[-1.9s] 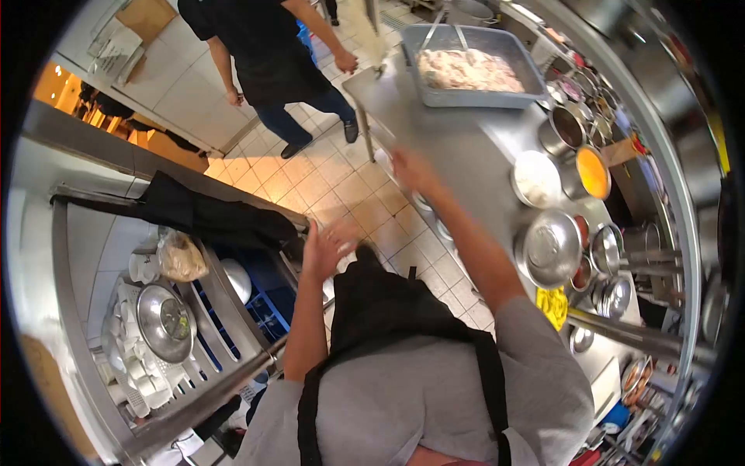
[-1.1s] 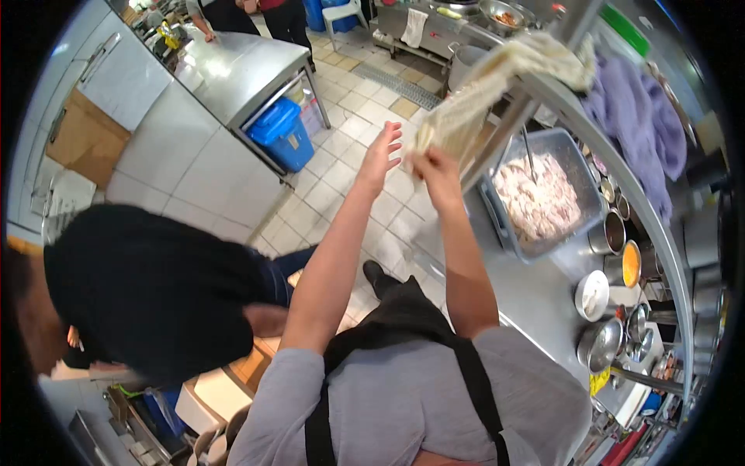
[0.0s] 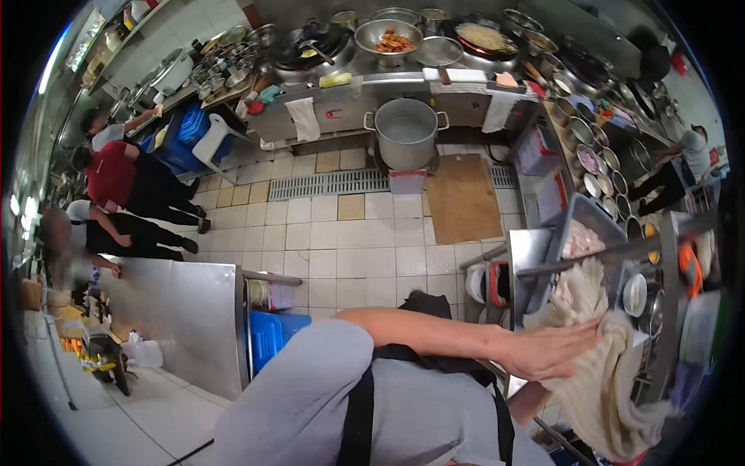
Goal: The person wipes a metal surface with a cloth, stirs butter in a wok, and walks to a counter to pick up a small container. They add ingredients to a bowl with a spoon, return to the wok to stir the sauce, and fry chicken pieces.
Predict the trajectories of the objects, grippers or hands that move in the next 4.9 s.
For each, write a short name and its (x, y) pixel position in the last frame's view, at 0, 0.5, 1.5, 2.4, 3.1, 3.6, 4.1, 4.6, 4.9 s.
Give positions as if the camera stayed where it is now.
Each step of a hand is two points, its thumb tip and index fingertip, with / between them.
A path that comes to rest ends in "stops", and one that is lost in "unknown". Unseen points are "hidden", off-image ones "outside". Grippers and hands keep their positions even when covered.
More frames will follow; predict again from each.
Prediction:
left hand: (569, 371)/(597, 340) (360, 166)/(358, 161) (304, 56)/(300, 59) stops
right hand: (536, 325)/(525, 330) (450, 212)/(447, 220) (344, 115)/(344, 117) (342, 112)/(342, 116) stops

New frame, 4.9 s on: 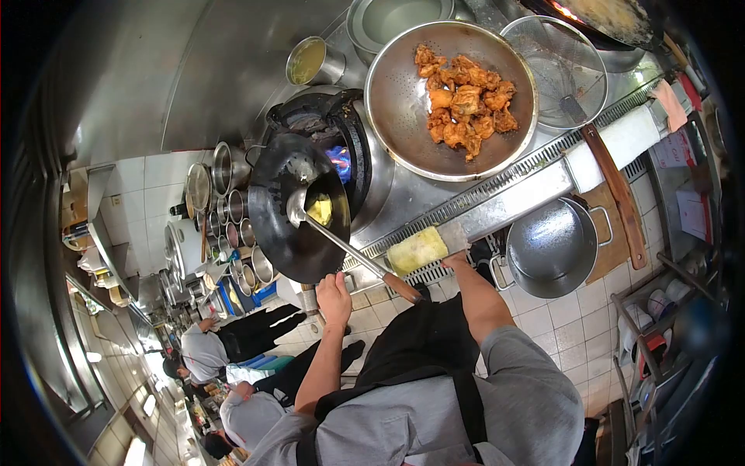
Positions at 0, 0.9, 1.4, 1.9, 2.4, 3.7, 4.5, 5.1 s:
black wok: (299, 207) (299, 207) (300, 207) (300, 207) (300, 206) hidden (301, 205) (314, 177)
metal ladle with wooden handle: (350, 250) (350, 250) (350, 250) (350, 250) (350, 250) (350, 250) (350, 250) (319, 238)
right hand: (440, 246)/(440, 248) (440, 246)/(440, 247) (439, 246)/(440, 247) (440, 247)/(441, 248) (439, 248)/(440, 249) (439, 248)/(440, 244) (438, 247)/(441, 246) (353, 270)/(364, 256)

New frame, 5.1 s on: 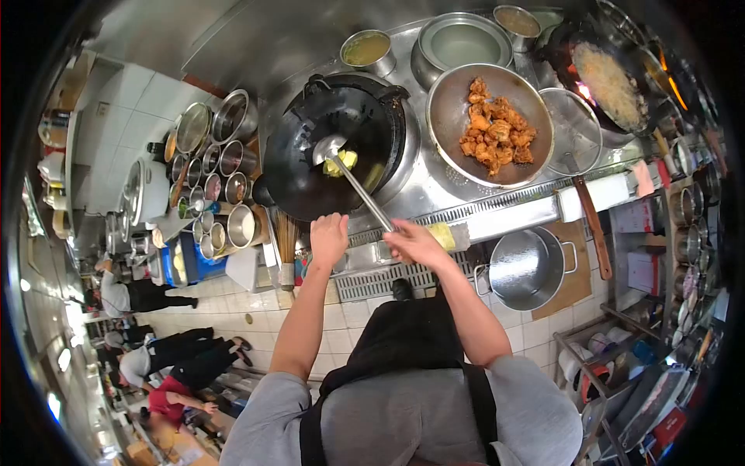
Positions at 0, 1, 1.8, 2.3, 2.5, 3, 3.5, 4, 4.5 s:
black wok: (328, 154) (343, 139) (340, 141) (337, 135) (337, 135) (337, 135) (337, 135) hidden hidden
metal ladle with wooden handle: (363, 196) (344, 202) (325, 201) (361, 176) (320, 216) (288, 201) (198, 294) hidden hidden
left hand: (346, 219)/(340, 226) (343, 222)/(342, 222) (329, 227)/(329, 221) (372, 393)/(370, 395) (378, 404)/(379, 406) (293, 374)/(295, 375) (280, 381)/(280, 383) (243, 372)/(246, 373) (181, 346)/(183, 345)
right hand: (389, 234)/(391, 228) (359, 242)/(367, 237) (356, 237)/(362, 227) (389, 219)/(393, 210) (367, 247)/(372, 234) (340, 212)/(342, 196) (196, 270)/(195, 260) (157, 331)/(157, 329) (160, 301)/(162, 297)

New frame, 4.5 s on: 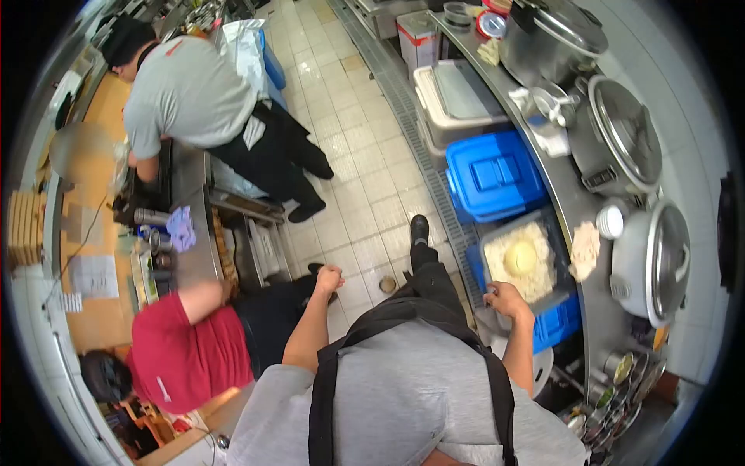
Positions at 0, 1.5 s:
left hand: (339, 272)/(341, 273) (280, 56)/(281, 60)
right hand: (486, 295)/(488, 283) outside

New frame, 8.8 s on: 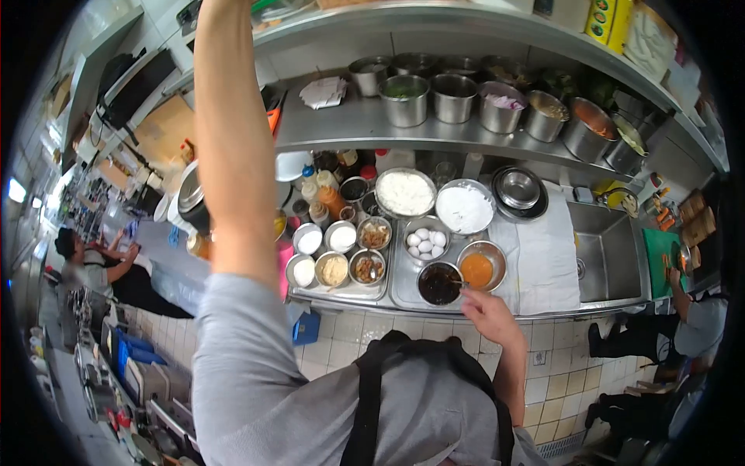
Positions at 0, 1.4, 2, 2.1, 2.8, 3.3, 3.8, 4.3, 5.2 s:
small gold-wrapped cube: hidden (323, 360) (233, 410) (230, 406) (145, 377) (118, 350) (103, 336) (96, 300) hidden
left hand: outside (319, 367)/(307, 364) (233, 411)/(229, 408) (230, 407)/(228, 403) (143, 378)/(145, 378) (117, 351)/(120, 350) (102, 336)/(104, 336) (96, 301)/(97, 301) (115, 308)/(115, 309)
right hand: (460, 303)/(457, 289) (326, 350)/(317, 352) (225, 406)/(227, 406) (222, 402)/(224, 402) (145, 376)/(147, 376) (116, 349)/(118, 351) (103, 330)/(104, 330) (76, 278)/(76, 278) (90, 272)/(91, 273)

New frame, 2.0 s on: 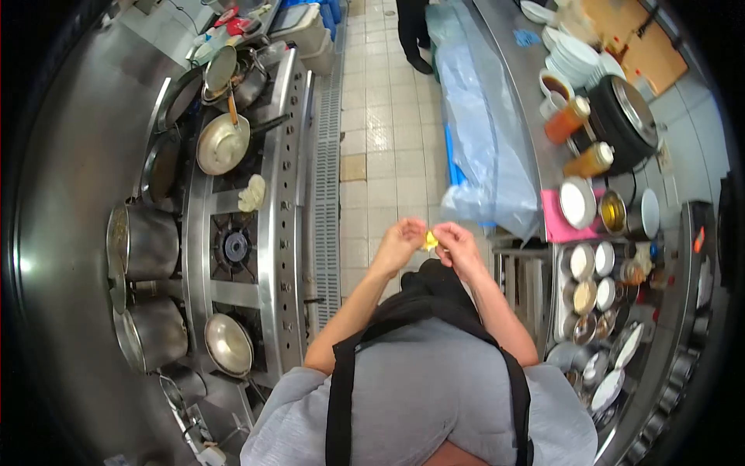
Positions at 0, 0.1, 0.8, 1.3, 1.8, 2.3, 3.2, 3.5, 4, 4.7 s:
small gold-wrapped cube: (430, 241) (422, 222) (344, 41) outside outside outside hidden hidden hidden hidden
left hand: (424, 237)/(424, 226) (418, 219)/(420, 212) (344, 40)/(345, 42) outside outside outside outside outside outside outside
right hand: (437, 234)/(434, 233) (428, 212)/(426, 215) (347, 41)/(349, 45) outside outside outside outside outside outside outside

